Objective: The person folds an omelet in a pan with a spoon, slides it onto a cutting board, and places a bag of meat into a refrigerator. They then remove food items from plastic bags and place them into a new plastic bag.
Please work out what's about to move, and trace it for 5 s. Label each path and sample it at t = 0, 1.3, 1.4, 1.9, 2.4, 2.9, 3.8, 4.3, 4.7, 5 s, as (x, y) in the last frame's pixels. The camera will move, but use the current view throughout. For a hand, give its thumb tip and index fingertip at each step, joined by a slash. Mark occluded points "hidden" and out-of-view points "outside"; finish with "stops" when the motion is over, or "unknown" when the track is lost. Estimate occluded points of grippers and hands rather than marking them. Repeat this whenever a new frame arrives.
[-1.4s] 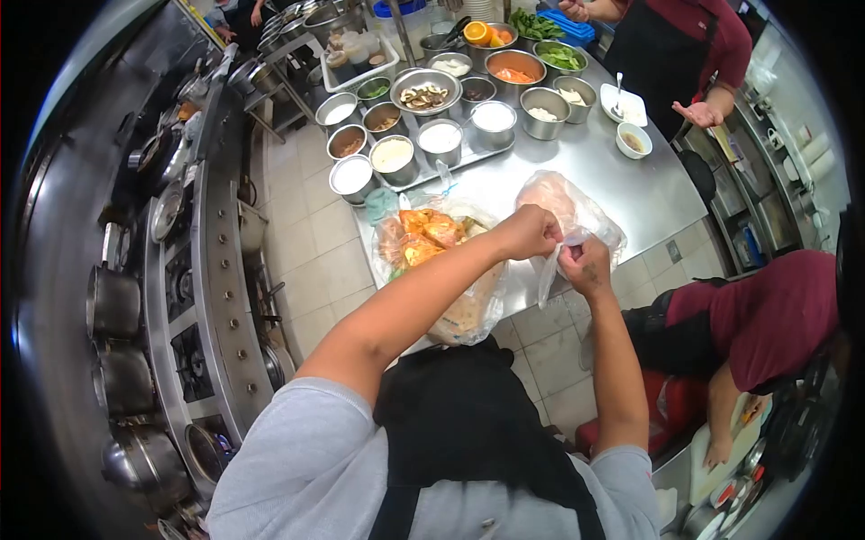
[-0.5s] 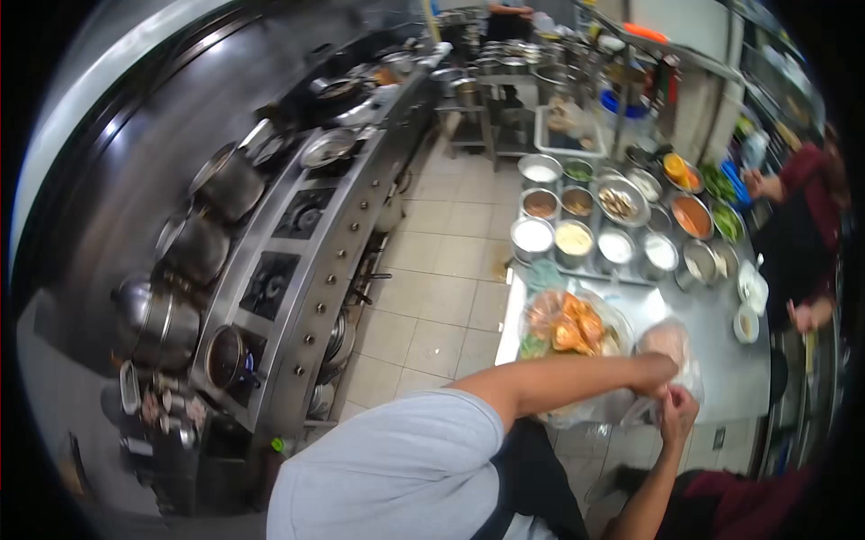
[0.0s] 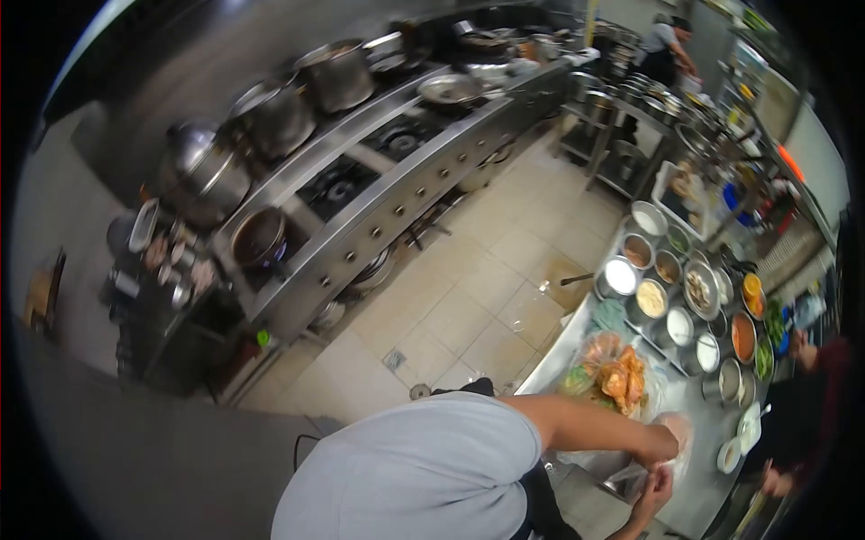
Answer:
clear plastic carrier bag: (666, 452) (670, 469) (665, 468) (662, 475) (665, 478) (669, 481) (668, 478) (668, 471) stops
left hand: (650, 464)/(654, 456) (646, 468)/(653, 461) (653, 457)/(655, 451) (656, 464)/(651, 462) (655, 461)/(654, 453) (658, 459)/(663, 451) stops
right hand: (650, 468)/(652, 466) (643, 470)/(649, 465) (644, 467)/(647, 467) (649, 470)/(649, 475) (649, 474)/(650, 480) (656, 478)/(660, 481) (655, 465)/(660, 468) (663, 483)/(669, 484) (660, 472)/(665, 472) (657, 469)/(661, 466)

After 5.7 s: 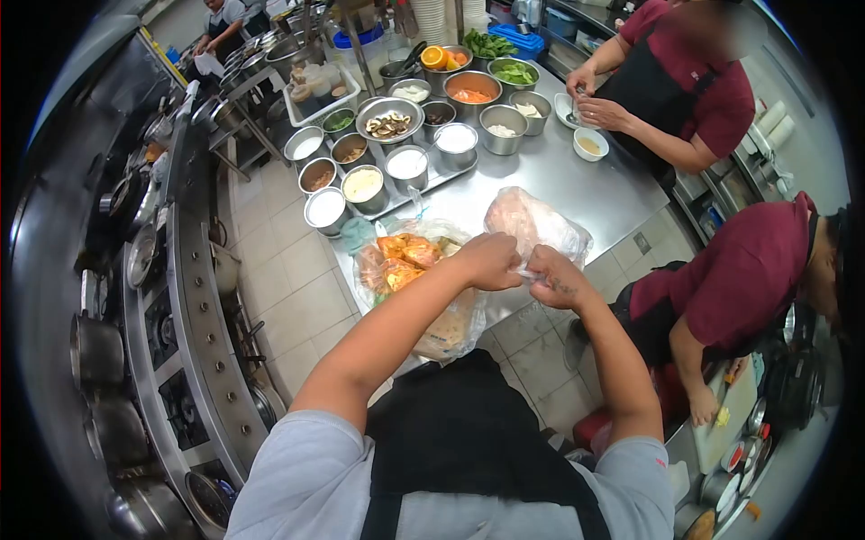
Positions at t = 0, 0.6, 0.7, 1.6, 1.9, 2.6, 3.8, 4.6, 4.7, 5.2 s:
clear plastic carrier bag: (538, 232) (541, 235) (541, 237) (534, 239) (540, 239) (555, 247) (573, 223) (573, 223) (573, 223) (547, 214)
large pack of pink meat: (526, 220) (526, 220) (526, 220) (526, 220) (526, 220) (526, 220) (580, 228) (504, 203) (489, 218) (410, 292)
pack of pink meat with blue label: hidden hidden hidden hidden hidden hidden hidden (555, 241) (548, 237) (534, 230)
left hand: (516, 272)/(505, 264) (507, 264)/(511, 253) (505, 256)/(505, 246) (479, 210)/(475, 208) (533, 270)/(543, 261) (527, 230)/(540, 181) (564, 253)/(583, 205) (463, 185)/(479, 158) (438, 202)/(459, 171) (341, 280)/(362, 232)
right hand: (535, 280)/(539, 273) (537, 288)/(536, 272) (540, 283)/(536, 266) (559, 283)/(560, 268) (592, 282)/(593, 270) (590, 252)/(614, 235) (581, 232)/(593, 200) (571, 248)/(577, 230) (554, 250)/(559, 225) (533, 247)/(544, 209)

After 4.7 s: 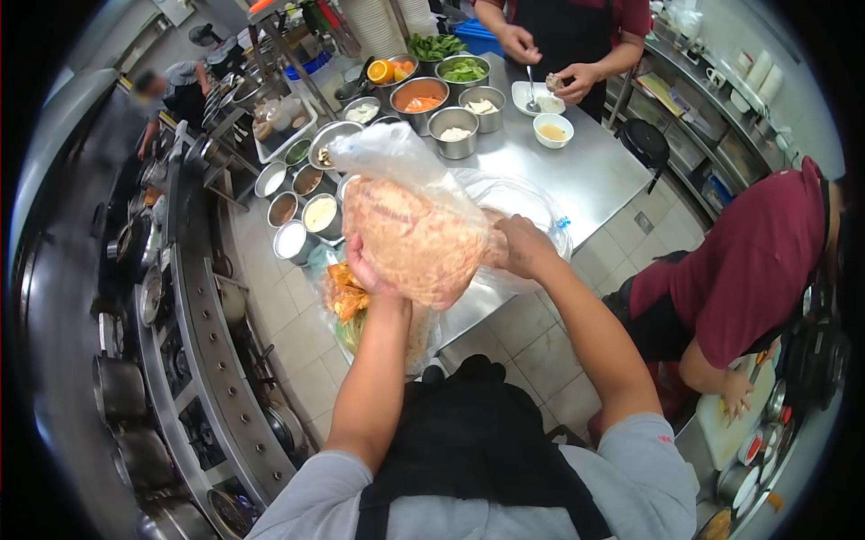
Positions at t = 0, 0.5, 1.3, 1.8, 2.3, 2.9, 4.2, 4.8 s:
clear plastic carrier bag: (516, 223) (498, 217) (532, 239) (564, 283) (575, 273) (529, 264) (435, 411) outside
large pack of pink meat: (415, 236) (329, 325) (415, 298) (452, 300) (474, 314) (419, 268) (358, 302) outside
pack of pink meat with blue label: (496, 243) (488, 236) hidden hidden hidden (590, 304) (307, 259) (385, 505)
left hand: (354, 232)/(376, 195) (266, 319)/(279, 275) (370, 269)/(399, 238) (403, 259)/(441, 233) (432, 266)/(472, 245) (368, 247)/(392, 214) (287, 249)/(338, 238) (393, 486)/(424, 506)
right hand: (503, 256)/(507, 228) (488, 254)/(497, 211) (490, 257)/(501, 238) (509, 298)/(515, 266) (531, 298)/(536, 256) (593, 310)/(633, 265) (464, 408)/(463, 411) outside

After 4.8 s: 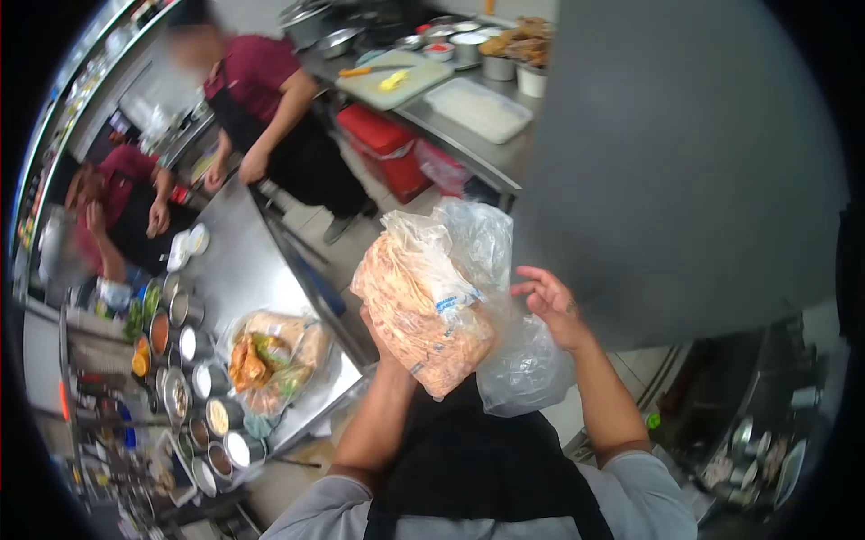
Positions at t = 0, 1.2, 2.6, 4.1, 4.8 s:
clear plastic carrier bag: (524, 367) (577, 526) (620, 445) (596, 425) (681, 372)
large pack of pink meat: (478, 277) (614, 408) (579, 303) (545, 310) (590, 364)
pack of pink meat with blue label: (419, 308) (555, 438) (591, 341) (584, 329) (616, 386)
gray refrigerator door: (676, 175) (676, 175) (676, 175) (676, 175) (697, 159)
left hand: (367, 292)/(401, 266) (551, 399)/(590, 388) (588, 302)/(588, 287) (534, 277)/(571, 286) (584, 349)/(630, 335)
right hand: (528, 296)/(524, 274) (574, 469)/(600, 438) (548, 369)/(633, 327) (597, 333)/(610, 330) (707, 319)/(724, 304)

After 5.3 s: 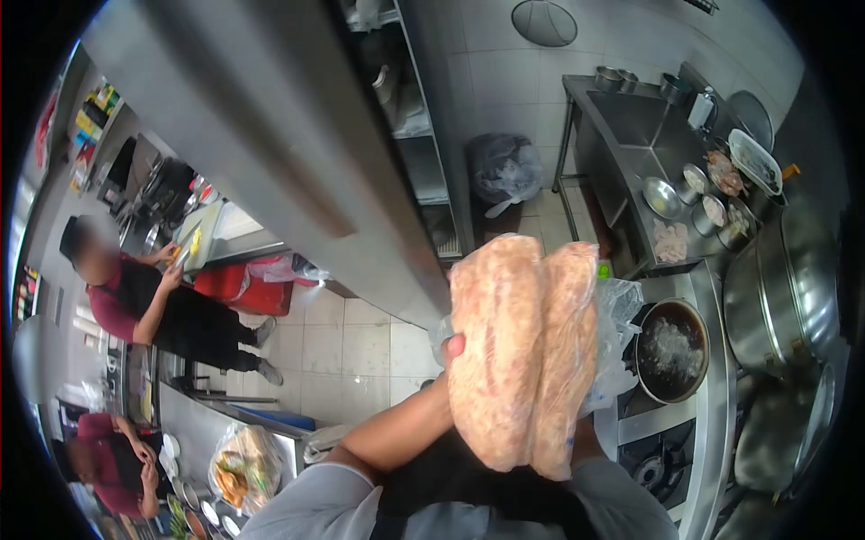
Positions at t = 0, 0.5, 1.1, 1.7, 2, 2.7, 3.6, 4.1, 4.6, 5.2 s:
clear plastic carrier bag: (443, 340) (494, 401) (459, 343) (412, 262) (409, 260) (414, 244) (421, 316) (387, 427) (288, 508) (286, 524)
large pack of pink meat: (495, 351) (441, 343) (409, 304) (402, 229) (405, 225) hidden hidden hidden hidden hidden
pack of pink meat with blue label: (565, 358) (478, 332) (434, 287) (421, 223) hidden hidden hidden hidden hidden hidden
gray refrigerator door: (277, 142) (217, 353) stops
left hand: (443, 334)/(513, 295) (439, 335)/(451, 325) (400, 293)/(418, 296) (393, 207)/(400, 209) (388, 208)/(382, 207) (401, 197)/(395, 192) (396, 237)/(393, 238) (386, 417)/(375, 407) (265, 503)/(261, 504) (267, 515)/(267, 514)
right hand: (494, 285)/(475, 254) (481, 353)/(480, 317) (416, 303)/(433, 283) (403, 232)/(412, 215) (406, 225)/(418, 211) (403, 203)/(406, 196) (412, 289)/(419, 285) (405, 384)/(404, 370) (232, 509)/(203, 482) (222, 489)/(208, 477)

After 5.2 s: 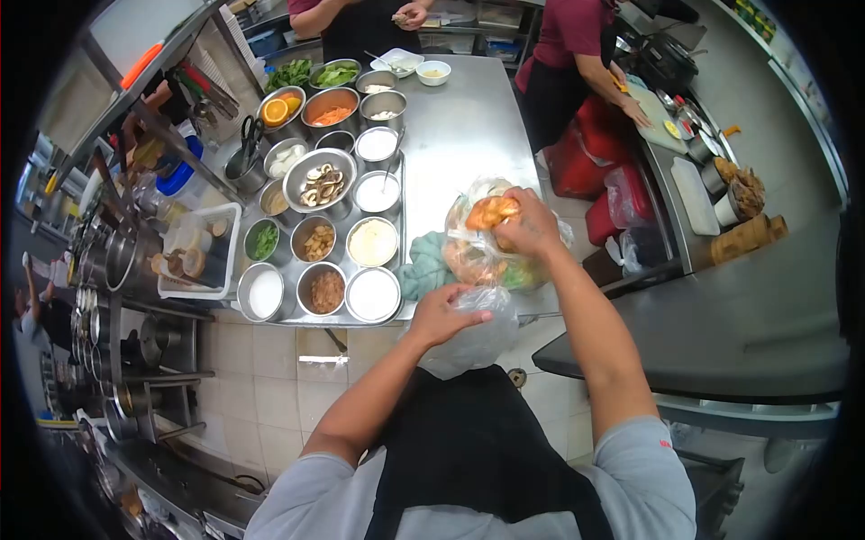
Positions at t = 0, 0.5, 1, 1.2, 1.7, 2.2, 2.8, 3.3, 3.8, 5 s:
clear plastic carrier bag: (470, 332) (472, 343) (472, 351) (481, 343) (517, 367) (553, 333) (566, 367) (630, 394) (651, 386) (432, 397)
pack of orange marinated chicken: (493, 213) (554, 177) (511, 271) (566, 293) (565, 365) (574, 344) (618, 366) (638, 421) (635, 360) hidden
pack of yellow-green marinated food: (514, 267) (514, 267) (514, 267) (514, 267) (514, 267) (514, 267) (514, 267) (514, 267) (514, 267) (483, 344)
left hand: (477, 302)/(467, 293) (441, 305)/(434, 303) (429, 317)/(434, 311) (417, 314)/(438, 300) (533, 313)/(516, 293) (528, 364)/(538, 345) (549, 367)/(544, 360) (643, 376)/(636, 370) (640, 399)/(644, 394) (396, 401)/(402, 391)
right hand: (501, 225)/(506, 196) (545, 194)/(551, 187) (522, 285)/(528, 269) (580, 290)/(564, 276) (587, 365)/(549, 323) (601, 335)/(580, 314) (645, 364)/(637, 354) (670, 415)/(662, 399) (650, 356)/(640, 348) (477, 349)/(465, 335)

